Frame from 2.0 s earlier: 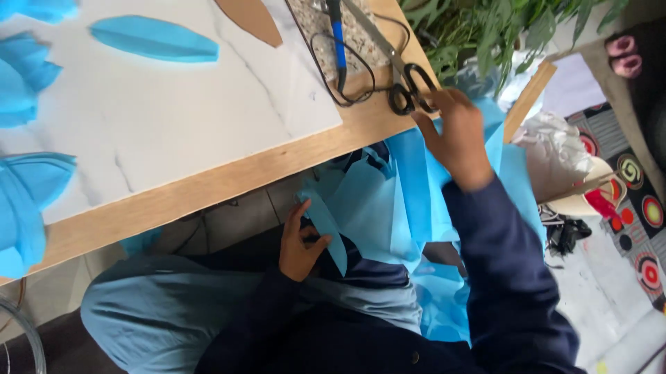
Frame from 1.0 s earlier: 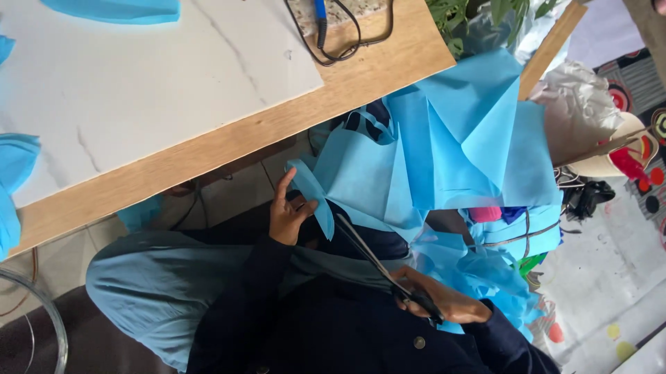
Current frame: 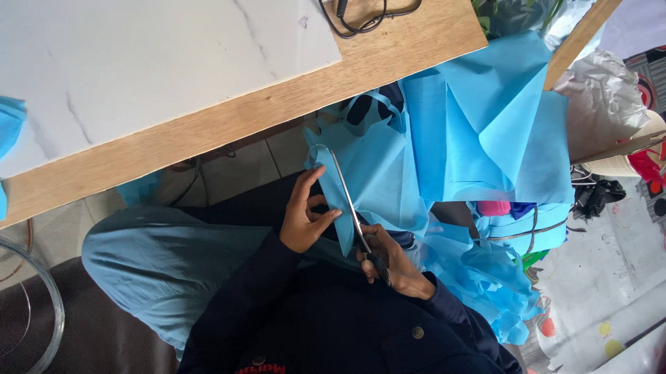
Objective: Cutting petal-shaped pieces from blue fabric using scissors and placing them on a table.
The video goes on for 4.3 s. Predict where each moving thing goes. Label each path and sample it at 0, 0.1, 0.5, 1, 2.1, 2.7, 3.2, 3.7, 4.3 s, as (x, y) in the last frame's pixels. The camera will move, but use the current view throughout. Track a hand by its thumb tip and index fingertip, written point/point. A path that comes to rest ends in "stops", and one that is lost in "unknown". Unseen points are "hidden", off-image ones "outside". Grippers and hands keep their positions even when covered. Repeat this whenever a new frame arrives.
black-handled scissors: (361, 237) (361, 237) (359, 240) (358, 239) (353, 238) (345, 238) (343, 236) (342, 236) (336, 238)
blue fabric petal: (335, 203) (335, 203) (333, 205) (331, 204) (324, 209) (319, 213) (324, 222) (320, 226) (314, 240)
left hand: (337, 210)/(321, 168) (337, 211)/(322, 168) (334, 211)/(320, 169) (333, 210)/(322, 171) (326, 214)/(325, 190) (321, 219)/(316, 188) (325, 228)/(324, 197) (321, 230)/(320, 197) (315, 242)/(319, 206)
right hand: (362, 265)/(353, 234) (361, 266)/(353, 234) (358, 266)/(352, 236) (361, 268)/(357, 234) (355, 269)/(351, 238) (351, 274)/(345, 239) (347, 270)/(341, 232) (346, 271)/(341, 232) (344, 275)/(335, 234)

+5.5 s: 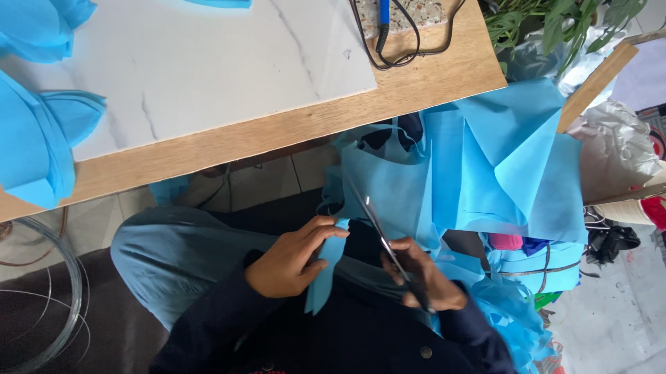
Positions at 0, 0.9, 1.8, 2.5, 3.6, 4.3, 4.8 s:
black-handled scissors: (389, 251) (381, 266) (381, 255) (456, 27) (445, 28) stops
blue fabric petal: (326, 267) (305, 290) (307, 283) (321, 218) (307, 202) (294, 213) (290, 214)
left hand: (326, 261)/(347, 234) (302, 285)/(337, 255) (304, 278)/(336, 249) (323, 219)/(303, 167) (290, 189)/(295, 165) (284, 200)/(283, 175) (287, 202)/(294, 180)
right hand: (407, 300)/(385, 248) (403, 307)/(375, 264) (398, 301)/(378, 255) (455, 71)/(469, 45) (320, 227)/(331, 192) (315, 224)/(305, 214) (315, 224)/(303, 215)

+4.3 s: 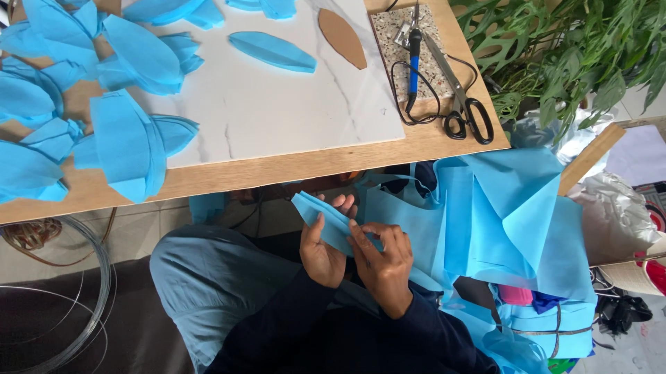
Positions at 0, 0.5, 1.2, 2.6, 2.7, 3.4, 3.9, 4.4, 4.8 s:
blue fabric petal: (333, 225) (330, 225) (317, 221) (353, 208) (354, 209) (354, 204) (353, 204) (353, 210) (327, 169)
left hand: (323, 215)/(323, 196) (326, 218)/(332, 201) (316, 218)/(321, 195) (357, 219)/(354, 216) (359, 222)/(354, 212) (360, 224)/(348, 205) (364, 227)/(332, 188) (336, 214)/(334, 203) (285, 196)/(296, 198)
right hand: (352, 233)/(347, 221) (353, 232)/(346, 222) (346, 234)/(338, 234) (356, 196)/(370, 154) (355, 195)/(371, 154) (353, 185)/(368, 147) (355, 184)/(369, 148) (346, 188)/(355, 179) (327, 140)/(325, 141)

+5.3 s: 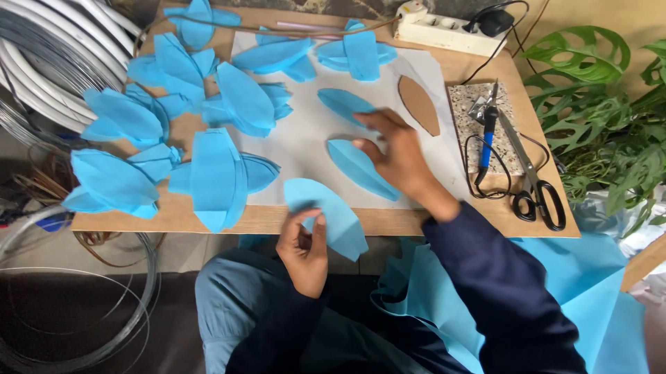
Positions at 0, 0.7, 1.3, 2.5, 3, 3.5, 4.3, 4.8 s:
blue fabric petal: (328, 216) (330, 198) (357, 77) (355, 106) (354, 108) (346, 108) (335, 102) (334, 102)
left hand: (317, 217)/(318, 214) (318, 214)/(308, 190) (323, 233)/(320, 219) (321, 235)/(318, 220) (321, 236)/(318, 221) (321, 235)/(318, 220) stops
right hand: (353, 141)/(354, 118) (376, 209)/(375, 205) (391, 66)/(389, 72) (386, 105)/(388, 111) (381, 110)/(383, 117) (368, 77)/(342, 76) (338, 120)/(330, 88) (338, 118)/(332, 90)

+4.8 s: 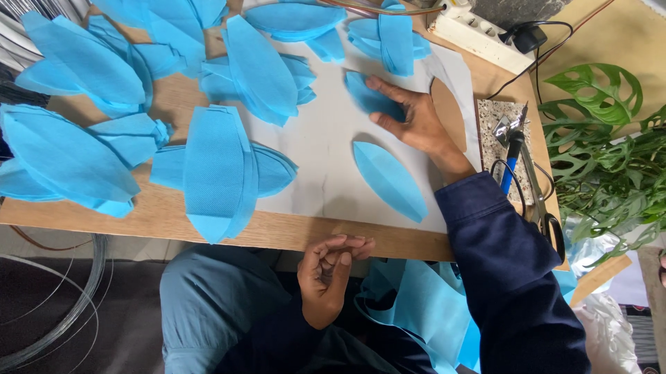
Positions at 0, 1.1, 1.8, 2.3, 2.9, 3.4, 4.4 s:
blue fabric petal: (369, 97) hidden (395, 127) stops
blue fabric sheet with cut-out holes: (427, 312) (427, 312) (428, 317) (422, 319) (525, 329) (522, 312) (425, 328)
left hand: (346, 256)/(344, 240) (401, 303)/(399, 289) (408, 306)/(389, 282) (396, 299)/(389, 278) (496, 310)/(479, 302) (510, 280)/(496, 278) (384, 317)/(397, 321)
right hand: (371, 116)/(370, 81) (523, 371)/(521, 349) outside outside outside/(609, 366) (618, 367)/(629, 361) outside

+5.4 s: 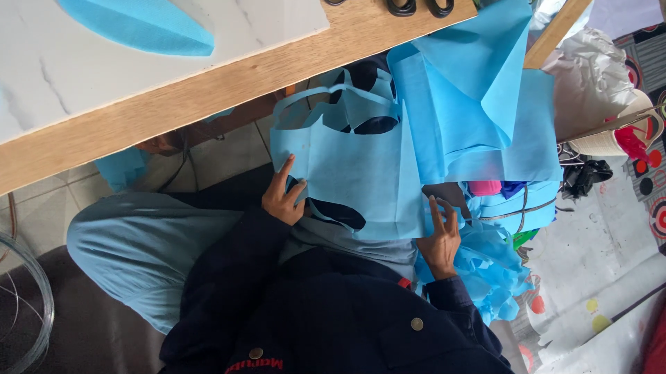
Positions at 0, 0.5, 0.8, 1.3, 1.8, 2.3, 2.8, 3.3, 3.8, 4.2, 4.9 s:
black-handled scissors: (418, 5) (418, 5) (418, 5) (418, 5) (418, 5) outside (403, 234) (383, 258) (371, 244) (368, 241) (366, 230)
blue fabric sheet with cut-out holes: (359, 175) (369, 172) (370, 169) (369, 173) (371, 173) (371, 169) (356, 174) (378, 175) stops
left hand: (294, 177)/(304, 185) (310, 191)/(315, 179) (315, 207)/(315, 183) (289, 197)/(292, 175) (319, 174)/(318, 178) (318, 174)/(314, 167) (325, 175)/(330, 166) (339, 182)/(336, 165) (347, 192)/(338, 165) (346, 191)/(335, 163) (345, 197)/(332, 164)
right hand: (432, 233)/(431, 195) (462, 215)/(466, 184) (455, 222)/(465, 183) (447, 224)/(450, 185) (448, 116)/(445, 101) outside (412, 288)/(409, 216) (397, 270)/(372, 261) (368, 257)/(364, 235) (363, 256)/(362, 236) (357, 240)/(356, 222)

